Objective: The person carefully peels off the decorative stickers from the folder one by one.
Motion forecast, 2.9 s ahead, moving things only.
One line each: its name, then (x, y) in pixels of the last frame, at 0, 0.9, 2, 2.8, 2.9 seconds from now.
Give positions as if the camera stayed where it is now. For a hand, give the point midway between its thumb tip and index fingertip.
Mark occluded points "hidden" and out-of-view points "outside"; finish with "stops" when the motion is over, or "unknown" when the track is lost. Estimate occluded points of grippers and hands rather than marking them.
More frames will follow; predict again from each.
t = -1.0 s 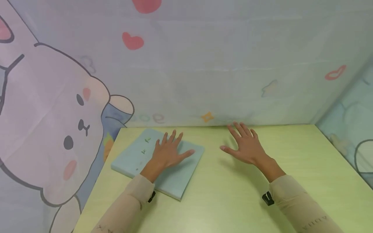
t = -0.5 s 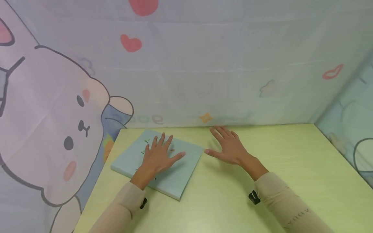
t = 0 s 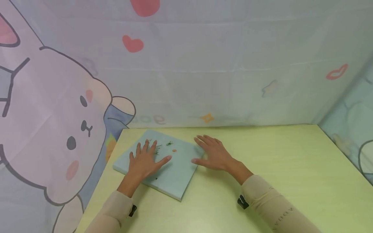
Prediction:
light blue folder: (160, 163) (161, 164) (180, 171) (196, 172) (196, 172)
left hand: (163, 146) (159, 159) (173, 164) unknown
right hand: (192, 147) (187, 158) (200, 159) (206, 165) (207, 165)

